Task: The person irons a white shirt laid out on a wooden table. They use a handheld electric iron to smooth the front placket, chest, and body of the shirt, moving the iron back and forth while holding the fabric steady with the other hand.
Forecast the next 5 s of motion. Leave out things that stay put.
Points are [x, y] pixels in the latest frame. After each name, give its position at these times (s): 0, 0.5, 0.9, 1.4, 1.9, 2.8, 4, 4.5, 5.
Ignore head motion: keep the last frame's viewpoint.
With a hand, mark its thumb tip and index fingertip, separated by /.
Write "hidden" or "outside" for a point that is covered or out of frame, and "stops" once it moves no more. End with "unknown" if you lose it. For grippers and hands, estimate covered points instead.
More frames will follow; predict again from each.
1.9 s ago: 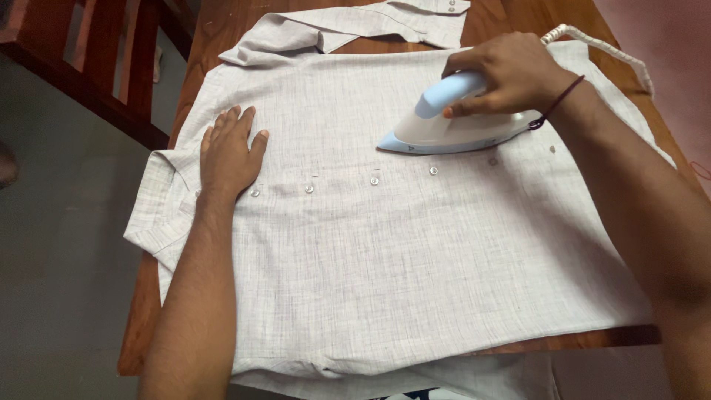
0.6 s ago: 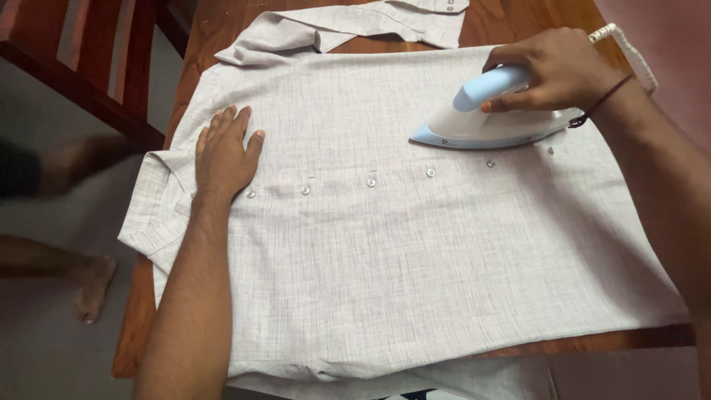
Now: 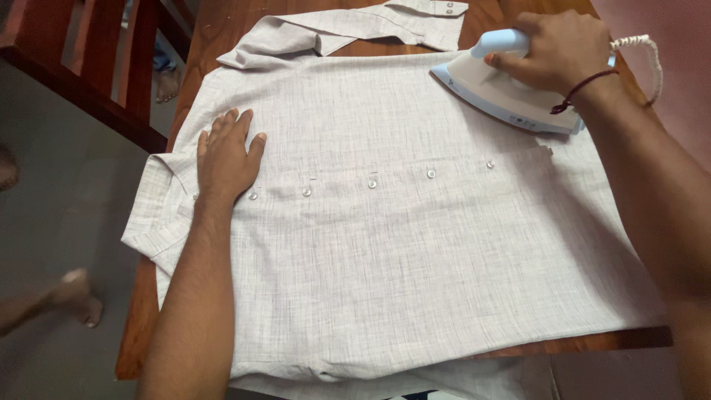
white and light blue electric iron: [509, 89] [518, 108] [527, 92] [538, 105] [547, 93] [571, 104] [516, 89] [314, 137] [287, 133]
left hand: [262, 137]/[247, 113] [261, 136]/[245, 110] [260, 135]/[245, 110] [261, 135]/[246, 111] [259, 136]/[245, 111] [258, 135]/[244, 110] [241, 117]/[235, 104] [170, 114]/[204, 97] [165, 120]/[200, 95]
right hand: [490, 64]/[523, 43] [512, 105]/[521, 68] [512, 76]/[539, 39] [535, 101]/[549, 59] [538, 78]/[566, 43] [568, 95]/[589, 58] [507, 75]/[522, 36] [289, 132]/[302, 104] [254, 130]/[266, 101]

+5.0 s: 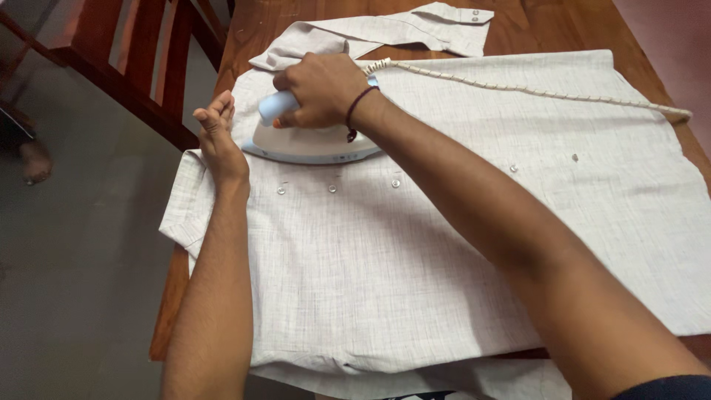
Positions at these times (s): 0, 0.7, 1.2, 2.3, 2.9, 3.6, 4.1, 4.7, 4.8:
white and light blue electric iron: [311, 130] [324, 113] [342, 133] [387, 124] [426, 85] [443, 118] [464, 98] [462, 107] [467, 112]
left hand: [196, 117]/[228, 94] [235, 109]/[235, 95] [253, 110]/[245, 95] [279, 133]/[265, 109] stops
right hand: [280, 127]/[292, 99] [282, 100]/[300, 77] [315, 129]/[328, 101] [365, 114]/[383, 88] [394, 60]/[420, 38] [425, 108]/[444, 79] [437, 73]/[463, 50] [441, 89]/[466, 59] [446, 99]/[469, 68]

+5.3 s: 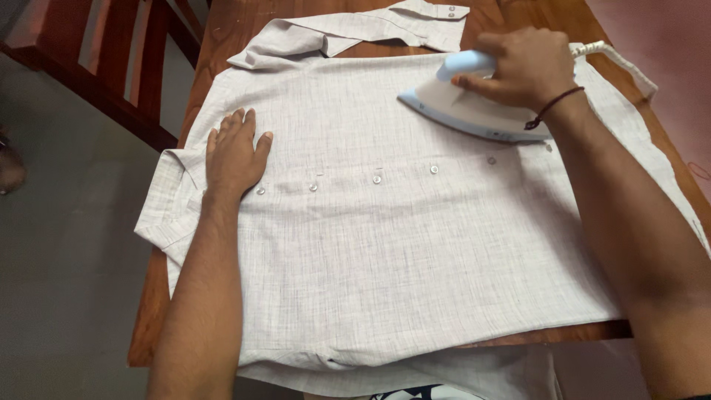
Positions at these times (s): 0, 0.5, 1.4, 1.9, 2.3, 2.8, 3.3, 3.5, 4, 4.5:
white and light blue electric iron: [478, 106] [503, 96] [538, 94] [537, 106] [550, 107] [576, 94] [572, 112] [575, 107] [588, 107] [583, 122]
right hand: [458, 84]/[487, 63] [477, 67]/[512, 53] [517, 62]/[557, 46] [530, 88]/[562, 64] [542, 85]/[577, 64] [556, 55]/[599, 41] [560, 86]/[599, 64] [571, 81]/[608, 57] [570, 71]/[613, 49] [572, 103]/[609, 78]

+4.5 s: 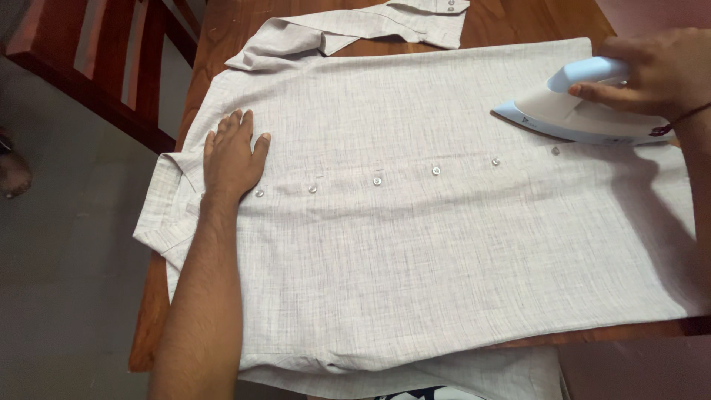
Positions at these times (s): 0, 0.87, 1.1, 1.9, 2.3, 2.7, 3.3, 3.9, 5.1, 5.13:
white and light blue electric iron: [585, 112] [569, 90] [484, 85] [300, 136] [321, 124] [324, 135] [369, 126] [422, 114] [524, 99] [526, 99]
left hand: [265, 136]/[247, 113] [262, 126]/[241, 107] [224, 107]/[213, 94] [200, 114]/[171, 82] [244, 118]/[216, 82] [254, 122]/[220, 89] [250, 138]/[248, 117] stops
right hand: [574, 93]/[611, 66] [550, 64]/[585, 35] [457, 61]/[486, 37] [256, 128]/[279, 105] [268, 104]/[294, 81] [284, 123]/[315, 104] [333, 109]/[358, 87] [388, 90]/[411, 63] [504, 70]/[540, 54] [506, 69]/[542, 52]

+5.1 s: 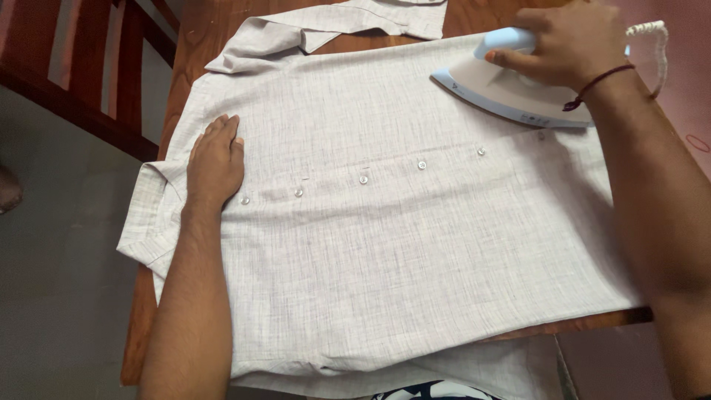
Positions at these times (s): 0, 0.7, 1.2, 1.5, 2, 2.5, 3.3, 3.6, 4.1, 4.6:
white and light blue electric iron: [517, 88] [560, 84] [578, 78] [578, 77] [565, 79] [362, 110] [338, 105] [342, 110] [353, 121] [376, 96]
left hand: [238, 139]/[235, 118] [240, 141]/[236, 120] [242, 141]/[238, 120] [243, 140]/[239, 118] [245, 139]/[239, 118] [222, 120]/[217, 106] [244, 128]/[232, 113] [242, 138]/[233, 118] stops
right hand: [495, 59]/[530, 40] [538, 45]/[580, 21] [559, 34]/[597, 10] [557, 33]/[594, 16] [541, 44]/[579, 23] [326, 83]/[352, 53] [290, 81]/[315, 56] [298, 87]/[323, 64] [323, 109]/[342, 80] [337, 71]/[364, 45]

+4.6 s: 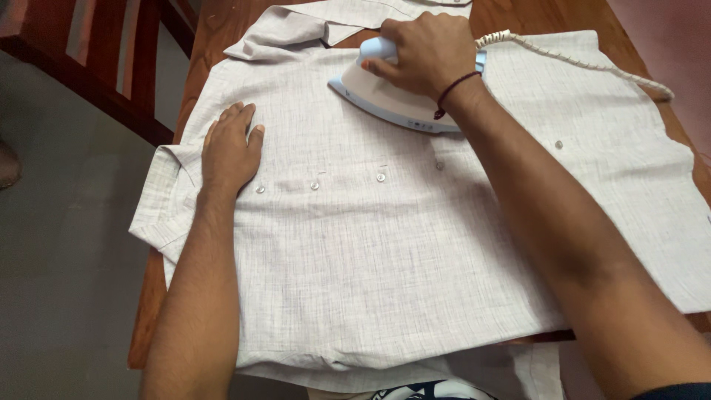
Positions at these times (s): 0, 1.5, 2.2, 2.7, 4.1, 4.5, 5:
white and light blue electric iron: [401, 93] [426, 117] [455, 86] [451, 115] [479, 106] [513, 80] [509, 91]
left hand: [259, 128]/[251, 106] [256, 129]/[246, 108] [257, 129]/[247, 107] [256, 128]/[247, 108] [257, 127]/[246, 105] [258, 127]/[247, 106] [275, 132]/[246, 99]
right hand: [364, 66]/[392, 41] [403, 102]/[427, 72] [419, 55]/[455, 35] [430, 102]/[457, 72] [461, 86]/[489, 58] [484, 48]/[513, 23] [486, 66]/[528, 49]

